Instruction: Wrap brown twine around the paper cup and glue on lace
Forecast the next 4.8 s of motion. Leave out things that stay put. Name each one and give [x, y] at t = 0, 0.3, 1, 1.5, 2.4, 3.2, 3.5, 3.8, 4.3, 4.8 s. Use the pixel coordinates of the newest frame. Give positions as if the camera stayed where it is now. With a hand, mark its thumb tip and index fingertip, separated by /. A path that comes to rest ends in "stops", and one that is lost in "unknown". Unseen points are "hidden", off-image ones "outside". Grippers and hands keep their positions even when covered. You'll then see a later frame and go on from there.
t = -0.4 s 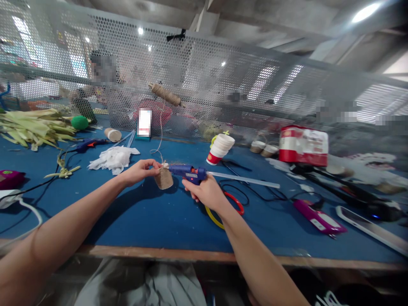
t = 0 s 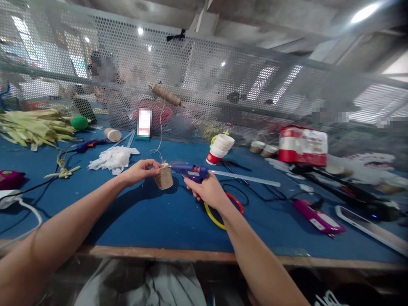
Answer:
twine-wrapped paper cup: [164, 178] [164, 178] [164, 178] [164, 178] [164, 186] [165, 192] [165, 192] [165, 193] [168, 192] [168, 196]
blue hot glue gun: [193, 173] [193, 171] [201, 161] [192, 165] hidden [192, 165] stops
left hand: [161, 172]/[157, 172] [161, 172]/[157, 172] [161, 172]/[157, 173] [162, 173]/[158, 173] [162, 176]/[159, 178] [161, 180]/[161, 180] [159, 179]/[160, 179] [158, 179]/[159, 179] [159, 179]/[160, 178] [167, 185]/[167, 184]
right hand: [185, 179]/[189, 188] [186, 178]/[190, 187] [193, 163]/[196, 165] [191, 160]/[194, 167] [171, 167]/[174, 171] [178, 178]/[180, 181] [177, 177]/[178, 180] [177, 178]/[179, 180] [178, 177]/[181, 174] [173, 181]/[173, 178]

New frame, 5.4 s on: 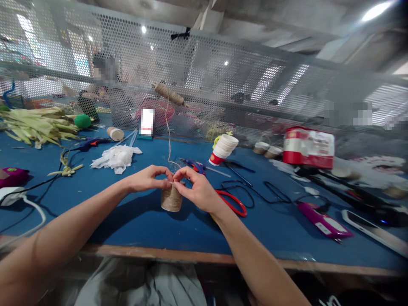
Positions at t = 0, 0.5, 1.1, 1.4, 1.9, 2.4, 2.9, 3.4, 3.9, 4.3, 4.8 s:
twine-wrapped paper cup: [171, 196] [172, 193] [171, 196] [170, 196] [168, 192] [166, 187] [168, 189] [171, 190] [172, 193] [174, 198] [172, 184]
blue hot glue gun: [196, 166] [196, 166] [196, 166] [196, 166] [197, 165] [197, 164] [194, 156] [190, 154] [190, 149] [182, 144] [201, 148]
left hand: [171, 186]/[172, 184] [167, 164]/[164, 170] [172, 182]/[171, 181] [171, 184]/[171, 185] [169, 182]/[168, 183] [166, 179]/[164, 180] [167, 180]/[165, 181] [167, 179]/[165, 179] [168, 181]/[166, 181] [173, 188]/[169, 189] [169, 175]/[166, 177]
right hand: [176, 183]/[174, 181] [178, 181]/[177, 178] [176, 181]/[176, 179] [176, 182]/[175, 180] [187, 166]/[185, 162] [198, 171]/[199, 173] [187, 164]/[187, 164] [181, 164]/[180, 164] [183, 161]/[179, 162] [172, 158]/[172, 159] [191, 160]/[191, 154]

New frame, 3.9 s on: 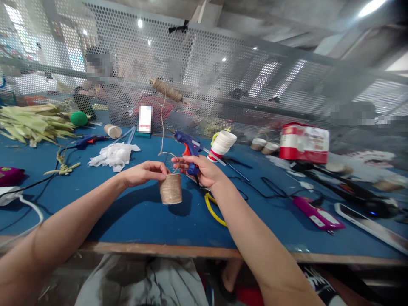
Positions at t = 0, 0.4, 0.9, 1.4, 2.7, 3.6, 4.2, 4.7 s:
twine-wrapped paper cup: [171, 190] [174, 194] [172, 181] [166, 175] stops
blue hot glue gun: [189, 145] [180, 141] [200, 145] [196, 161] [191, 172] [195, 169] stops
left hand: [167, 178]/[165, 178] [172, 184]/[168, 186] [168, 172]/[165, 174] [163, 168]/[162, 169] [162, 167]/[160, 169] stops
right hand: [182, 158]/[178, 159] [171, 155]/[171, 156] [190, 156]/[190, 150] [189, 174]/[185, 171] [184, 178]/[185, 183] [187, 175]/[192, 185] [186, 176]/[192, 183] [186, 176]/[190, 182]

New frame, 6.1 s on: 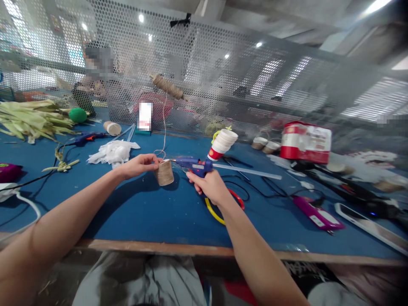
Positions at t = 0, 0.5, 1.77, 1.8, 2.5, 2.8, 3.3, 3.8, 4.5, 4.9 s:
twine-wrapped paper cup: [164, 173] [164, 173] [165, 174] [165, 174] [165, 173] [165, 174] [165, 176] [166, 186] stops
blue hot glue gun: [196, 165] [195, 166] [192, 169] [192, 168] [198, 165] [204, 161] [197, 157] [196, 158] stops
left hand: [159, 166]/[155, 168] [159, 166]/[156, 168] [160, 167]/[156, 168] [160, 167]/[156, 167] [159, 166]/[156, 168] [159, 167]/[156, 168] [160, 168]/[158, 169] [162, 176]/[160, 176] stops
right hand: [187, 173]/[192, 183] [186, 173]/[192, 182] [182, 177]/[187, 185] [182, 177]/[187, 185] [188, 172]/[193, 182] [195, 164]/[196, 166] [195, 157]/[199, 163] [168, 152]/[170, 166] [177, 170]/[180, 173] [177, 172]/[173, 172]

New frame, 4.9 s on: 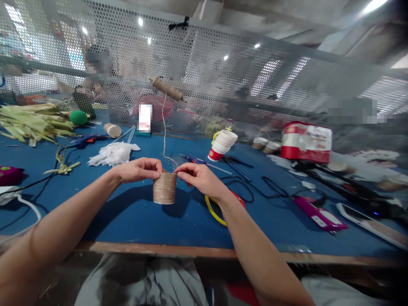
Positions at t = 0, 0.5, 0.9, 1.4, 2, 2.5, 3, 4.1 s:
twine-wrapped paper cup: [164, 189] [164, 191] [168, 187] [166, 186] [166, 186] [165, 186] [166, 187] [173, 192]
left hand: [160, 176]/[160, 176] [159, 176]/[159, 176] [160, 182]/[166, 173] [170, 181]/[168, 177] [168, 180]/[165, 178] stops
right hand: [178, 174]/[174, 174] [176, 175]/[176, 178] [178, 173]/[177, 177] [173, 174]/[172, 178] [174, 175]/[174, 178] [174, 177]/[173, 179] [175, 178]/[175, 181] [173, 151]/[168, 148]

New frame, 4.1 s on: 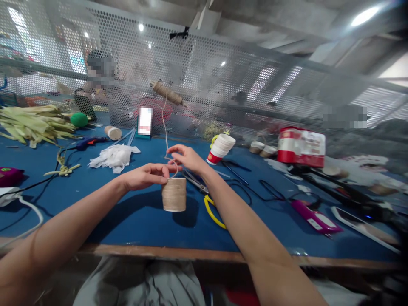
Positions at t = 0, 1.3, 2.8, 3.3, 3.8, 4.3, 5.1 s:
twine-wrapped paper cup: [174, 195] [166, 179] stops
left hand: [168, 181]/[167, 181] [162, 171]/[160, 172] stops
right hand: [173, 154]/[168, 151] [190, 184]/[192, 192] [191, 189]/[185, 187] [191, 186]/[187, 188] [190, 187]/[186, 189] [187, 191]/[183, 190] [190, 181]/[193, 192]

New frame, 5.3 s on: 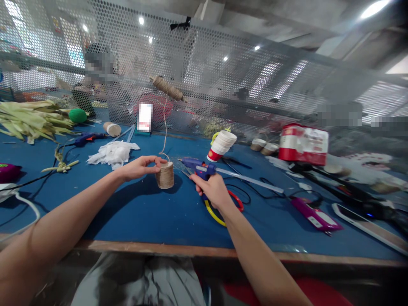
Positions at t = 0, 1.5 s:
right hand: [191, 174]/[194, 181] [181, 163]/[182, 164]

